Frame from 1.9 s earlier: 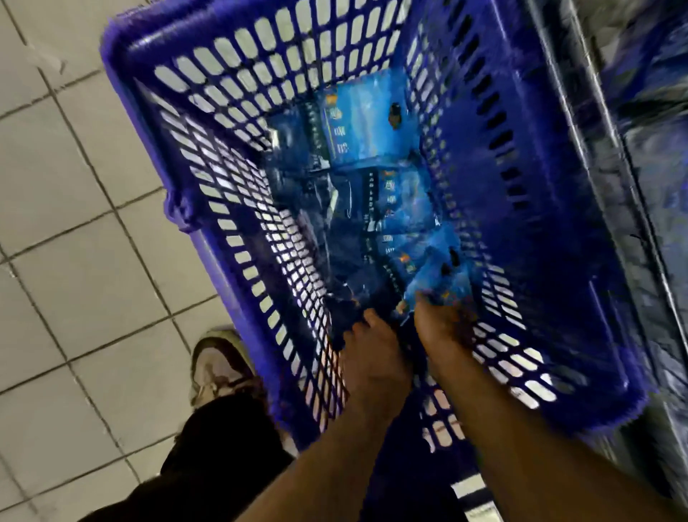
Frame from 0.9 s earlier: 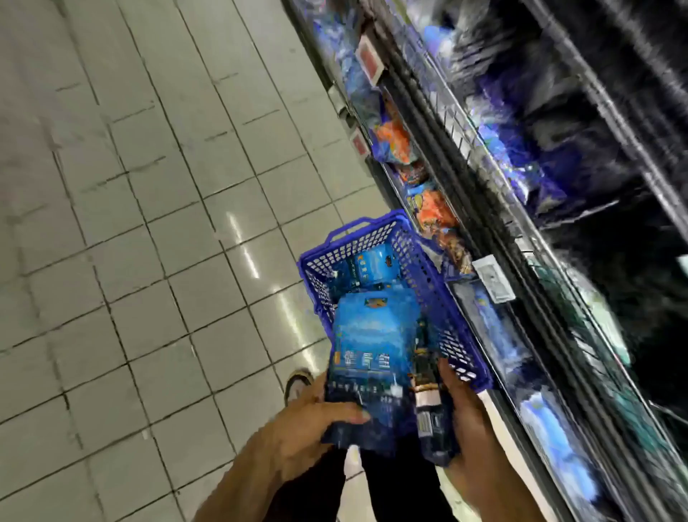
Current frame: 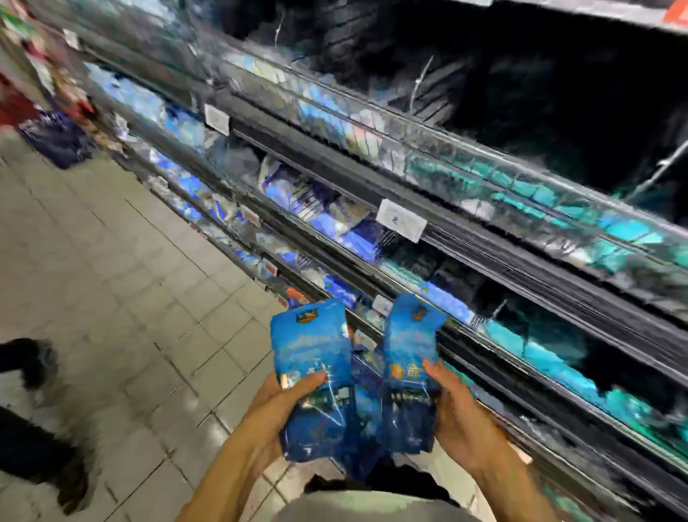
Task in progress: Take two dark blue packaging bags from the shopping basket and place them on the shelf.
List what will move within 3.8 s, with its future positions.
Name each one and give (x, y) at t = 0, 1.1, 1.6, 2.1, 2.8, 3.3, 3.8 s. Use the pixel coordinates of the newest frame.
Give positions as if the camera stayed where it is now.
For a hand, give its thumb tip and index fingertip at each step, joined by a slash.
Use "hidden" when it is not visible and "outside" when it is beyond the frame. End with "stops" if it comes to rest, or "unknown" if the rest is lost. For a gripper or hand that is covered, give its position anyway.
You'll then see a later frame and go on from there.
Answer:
dark blue salt pouch: (315, 379) outside hidden hidden hidden hidden hidden
dark blue salt pouch: (411, 375) outside hidden hidden hidden hidden hidden
left hand: (327, 380)/(325, 365) outside unknown
right hand: (419, 367)/(395, 359) outside unknown

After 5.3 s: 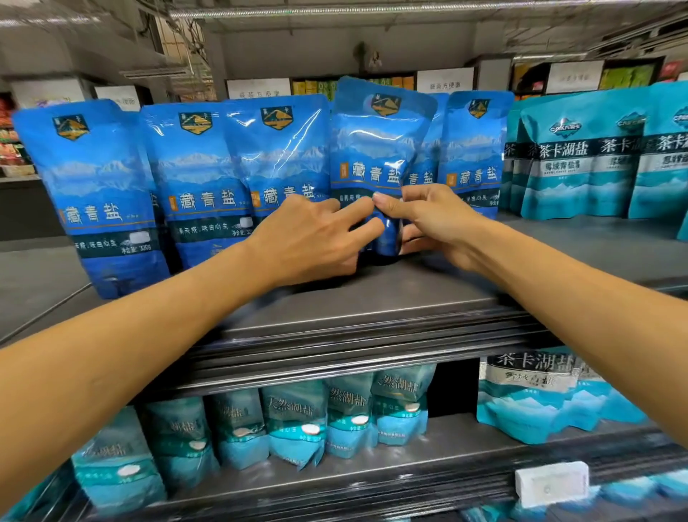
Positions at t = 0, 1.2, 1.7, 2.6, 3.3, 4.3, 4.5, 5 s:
dark blue salt pouch: (378, 170) (364, 183) (362, 184) hidden hidden hidden hidden hidden
left hand: (346, 236)/(349, 226) (345, 263)/(362, 253) (305, 233)/(289, 254) outside outside unknown
right hand: (367, 198)/(374, 208) (366, 211)/(394, 220) (379, 197)/(404, 203) outside outside unknown

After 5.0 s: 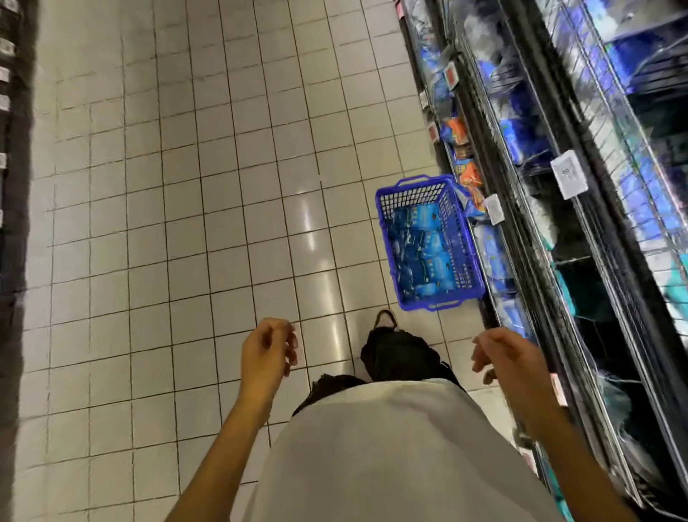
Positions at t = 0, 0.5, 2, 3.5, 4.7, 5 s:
dark blue salt pouch: hidden hidden (427, 266) (441, 184) (545, 352) (500, 487)
dark blue salt pouch: hidden hidden (421, 238) (446, 161) (434, 354) (427, 469)
left hand: (282, 325)/(295, 331) (291, 196)/(299, 204) (420, 241)/(414, 228) (425, 188)/(439, 171) (513, 269)/(547, 291) (508, 394)/(519, 439)
right hand: (482, 340)/(475, 348) (410, 189)/(406, 196) (423, 255)/(433, 285) (437, 174)/(446, 181) (565, 342)/(576, 363) (527, 492)/(534, 512)

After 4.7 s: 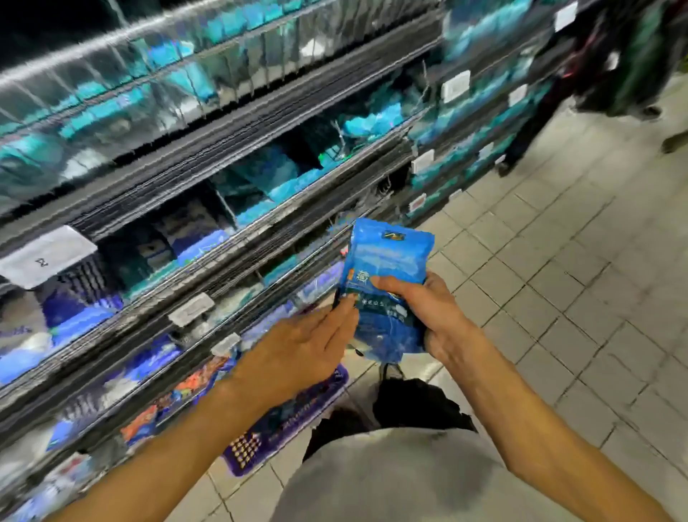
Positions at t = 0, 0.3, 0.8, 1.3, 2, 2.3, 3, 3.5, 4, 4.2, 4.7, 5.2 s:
dark blue salt pouch: (382, 288) (488, 285) (679, 213) (656, 90) outside outside outside outside outside outside outside outside
dark blue salt pouch: (420, 356) (509, 331) outside outside outside outside outside outside outside outside outside outside
left hand: (335, 333)/(346, 307) (437, 311)/(458, 294) (664, 234)/(642, 222) (647, 101)/(638, 90) outside outside outside outside outside outside outside outside
right hand: (371, 282)/(377, 268) (477, 274)/(478, 262) outside/(680, 203) outside outside outside outside outside outside outside outside outside

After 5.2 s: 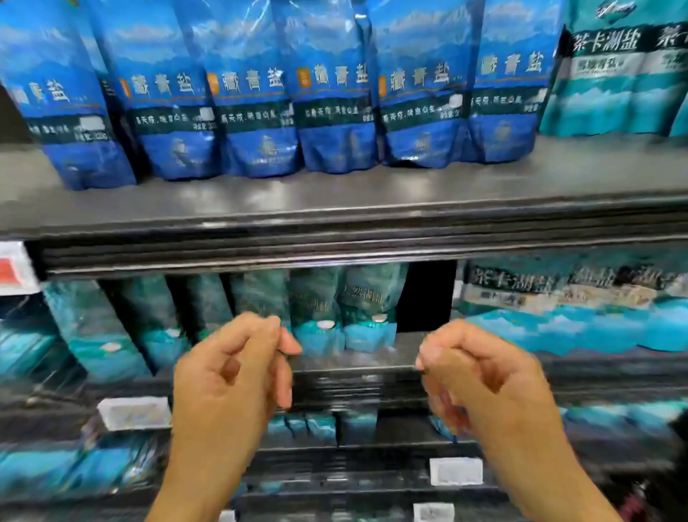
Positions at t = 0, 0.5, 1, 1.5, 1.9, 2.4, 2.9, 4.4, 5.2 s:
left hand: (285, 320)/(298, 354) outside outside unknown
right hand: (428, 355)/(426, 375) outside outside outside outside outside outside outside outside

